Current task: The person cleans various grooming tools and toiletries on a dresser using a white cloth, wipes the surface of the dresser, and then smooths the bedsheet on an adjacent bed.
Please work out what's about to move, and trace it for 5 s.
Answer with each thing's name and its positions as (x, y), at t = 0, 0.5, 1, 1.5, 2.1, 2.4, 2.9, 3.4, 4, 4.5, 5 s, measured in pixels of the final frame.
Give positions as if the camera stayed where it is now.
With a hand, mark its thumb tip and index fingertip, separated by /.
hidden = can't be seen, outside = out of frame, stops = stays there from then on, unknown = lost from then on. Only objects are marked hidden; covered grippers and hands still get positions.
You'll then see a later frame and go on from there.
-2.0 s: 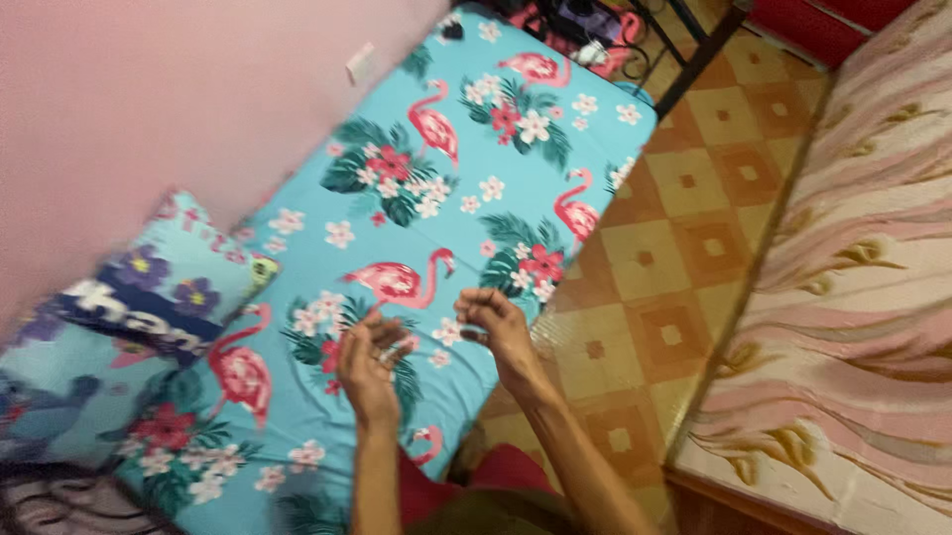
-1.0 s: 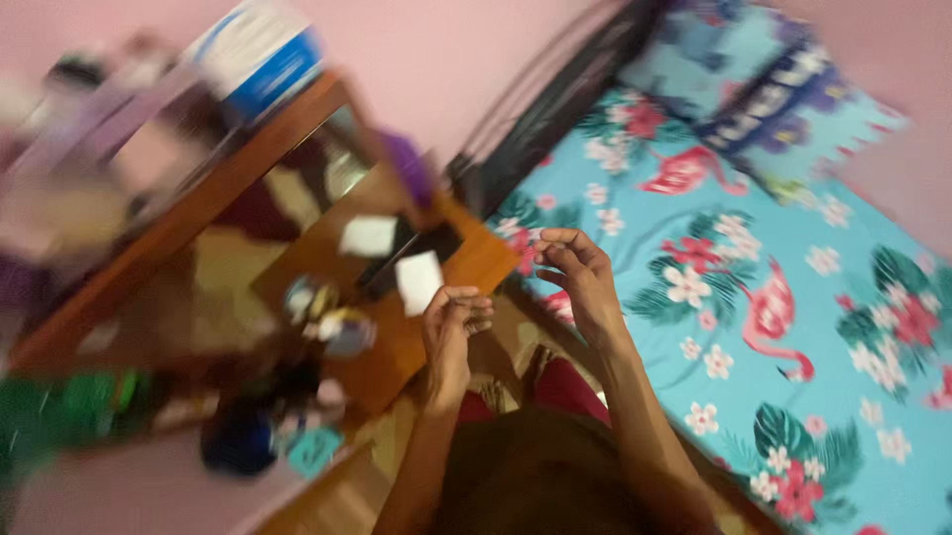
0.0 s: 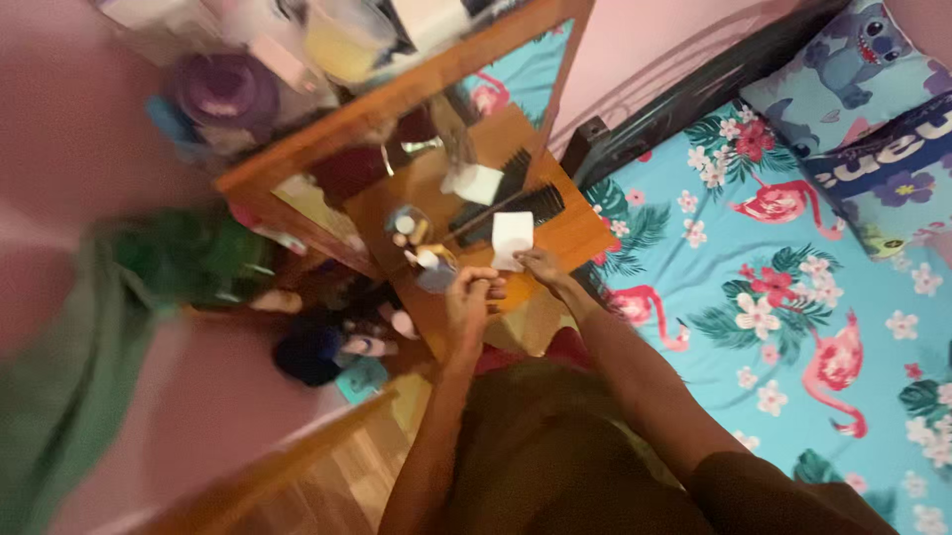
white cloth: (512, 238) (552, 238) (580, 254) (578, 253) (574, 254) (551, 248) (530, 270) (485, 270) (532, 225) (553, 268) (563, 333)
black hairbrush: (528, 208) (528, 208) (518, 227) (524, 222) (526, 212) (512, 264) (504, 258) (507, 258) (502, 257) (503, 263) (555, 271)
left hand: (483, 280)/(491, 279) (501, 232)/(496, 218) (501, 235)/(500, 212) (500, 229)/(509, 204) (523, 234)/(506, 215) (508, 276)/(495, 271) (501, 271)/(493, 269) (501, 268)/(498, 267) (502, 269)/(496, 283) (499, 279)/(489, 274) (542, 300)/(532, 261)
right hand: (512, 251)/(507, 250) (581, 239)/(574, 241) (584, 258)/(581, 252) (590, 246)/(580, 240) (593, 254)/(585, 244) (569, 242)/(570, 231) (508, 281)/(525, 244) (486, 290)/(492, 264) (523, 250)/(519, 219) (548, 284)/(551, 258) (582, 337)/(571, 333)

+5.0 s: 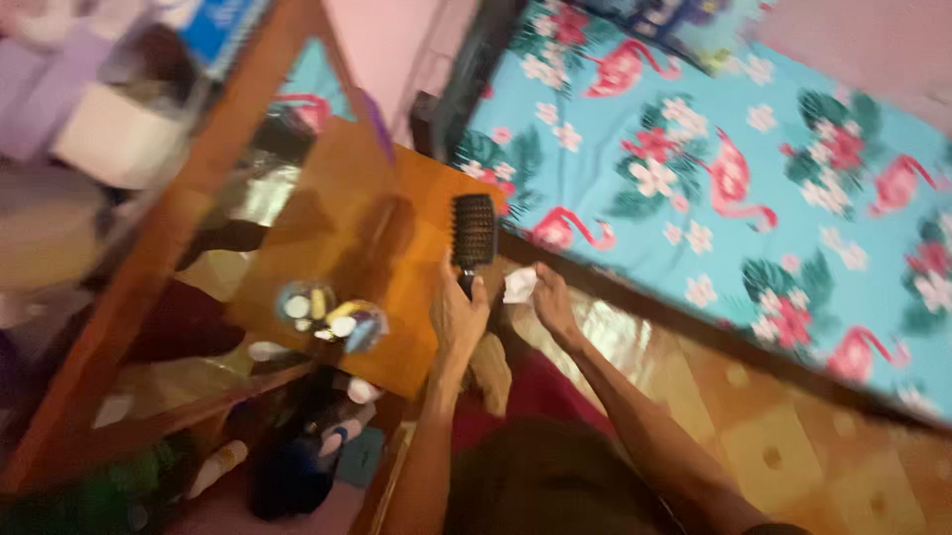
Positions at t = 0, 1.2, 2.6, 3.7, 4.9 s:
white cloth: (519, 285) (563, 165) (419, 280) (364, 296) (505, 200)
black hairbrush: (473, 241) (553, 163) (519, 121) stops
clear cup of toiletries: (355, 325) (355, 325) (355, 325) (341, 322) (476, 205)
left hand: (479, 278)/(445, 248) (549, 180)/(536, 171) (352, 381)/(339, 365) (337, 342)/(333, 334) (443, 231)/(445, 216)
right hand: (537, 281)/(526, 283) (555, 163)/(554, 165) (409, 289)/(409, 280) (350, 297)/(358, 310) (500, 199)/(498, 210)

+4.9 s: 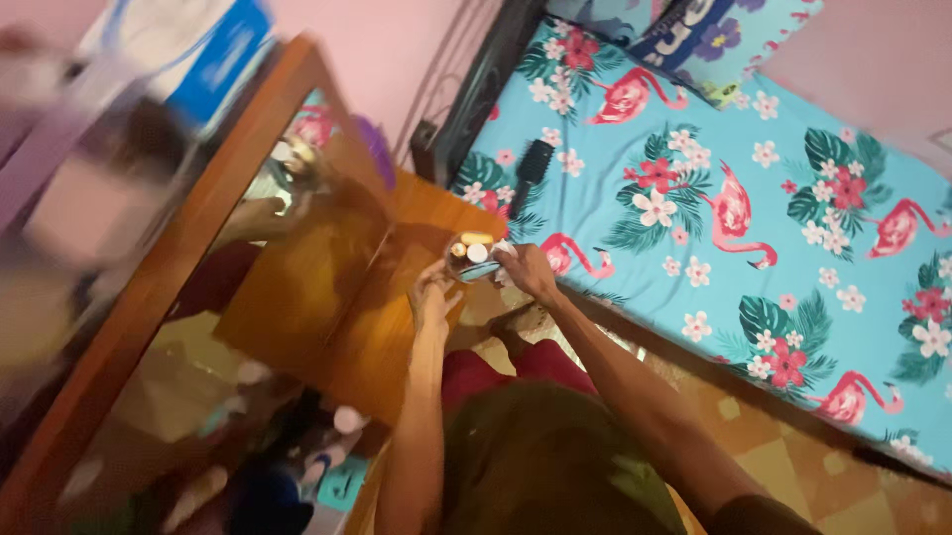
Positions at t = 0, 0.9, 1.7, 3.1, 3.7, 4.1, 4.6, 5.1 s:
white cloth: (504, 254) (608, 157) (607, 174) (361, 313) (331, 366) (364, 377) (445, 270) (427, 210)
clear cup of toiletries: (474, 256) (580, 163) (560, 163) stops
left hand: (439, 277)/(443, 263) (559, 171)/(557, 166) (560, 185)/(561, 182) (335, 347)/(341, 339) (300, 393)/(305, 388) (317, 392)/(321, 383) (375, 346)/(380, 340) (397, 242)/(403, 238)
right hand: (499, 254)/(496, 263) (606, 151)/(598, 164) (600, 177)/(604, 187) (393, 341)/(369, 323) (341, 397)/(312, 372) (375, 410)/(356, 381) (449, 298)/(436, 263) (432, 235)/(413, 221)

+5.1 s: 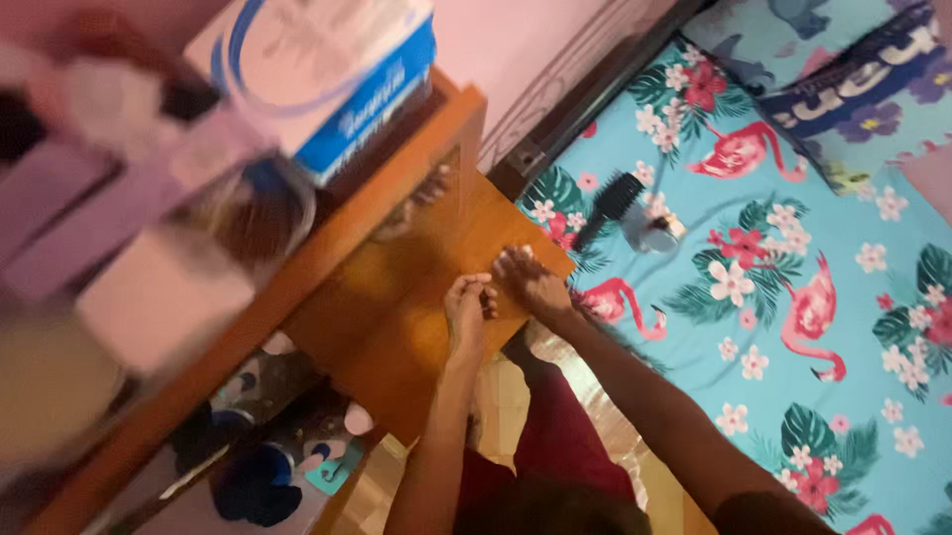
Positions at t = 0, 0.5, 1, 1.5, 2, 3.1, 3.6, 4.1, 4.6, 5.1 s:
white cloth: (516, 254) (493, 218) (474, 329) (341, 361) (410, 416) (321, 341) outside outside outside (387, 205)
left hand: (477, 283)/(485, 281) (479, 267)/(483, 264) (404, 359)/(410, 354) (299, 475)/(306, 464) (326, 462)/(333, 456) outside outside outside outside outside
right hand: (512, 280)/(498, 262) (505, 243)/(486, 216) (465, 345)/(465, 334) (339, 390)/(327, 382) (433, 428)/(419, 425) (309, 352)/(333, 343) outside outside outside (405, 239)/(382, 217)

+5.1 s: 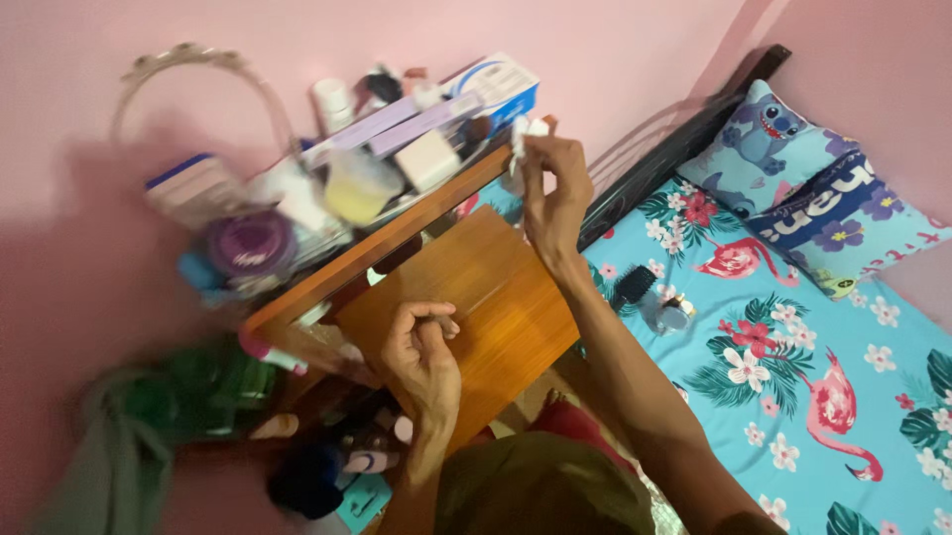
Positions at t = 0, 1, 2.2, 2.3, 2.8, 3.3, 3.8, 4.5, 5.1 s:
white cloth: (524, 143) (541, 255) hidden hidden hidden hidden hidden hidden (556, 345)
purple bottle with pointed cap: hidden (526, 193) (526, 193) (526, 193) (526, 183) (547, 172) (567, 208) (496, 314) (493, 311)
left hand: (431, 322)/(448, 311) (550, 248)/(565, 241) (573, 205)/(550, 190) (570, 199)/(537, 190) (559, 182)/(517, 187) (570, 187)/(533, 180) (583, 229)/(550, 204) (516, 321)/(476, 303) (496, 353)/(484, 344)
right hand: (525, 160)/(524, 143) (548, 246)/(549, 234) (564, 218)/(565, 214) (562, 192)/(563, 184) (540, 191)/(528, 167) (552, 193)/(553, 159) (569, 223)/(580, 190) (502, 332)/(505, 299) (549, 330)/(552, 332)

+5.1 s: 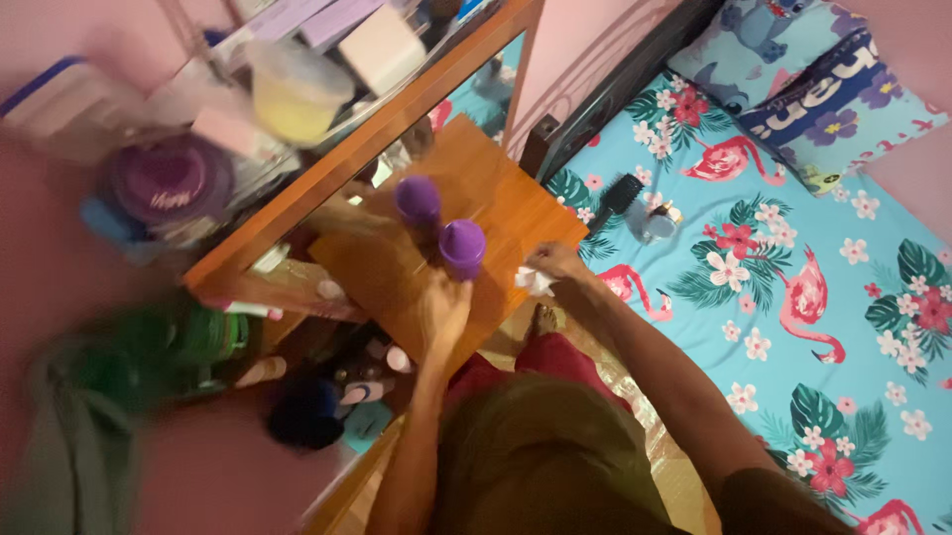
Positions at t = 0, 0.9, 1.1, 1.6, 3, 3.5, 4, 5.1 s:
white cloth: (533, 279) (545, 200) (547, 193) (514, 166) hidden (538, 189) (559, 212) (437, 292)
left hand: (466, 291)/(453, 282) (555, 180)/(558, 180) (562, 161)/(565, 158) (531, 183)/(534, 183) (533, 180)/(537, 182) (548, 171)/(550, 171) (539, 247)/(538, 247) (468, 319)/(436, 301)
right hand: (525, 264)/(529, 266) (535, 236)/(540, 206) (544, 230)/(536, 208) (524, 205)/(509, 179) (511, 184)/(502, 178) (545, 227)/(534, 203) (540, 254)/(549, 220) (485, 308)/(472, 303)

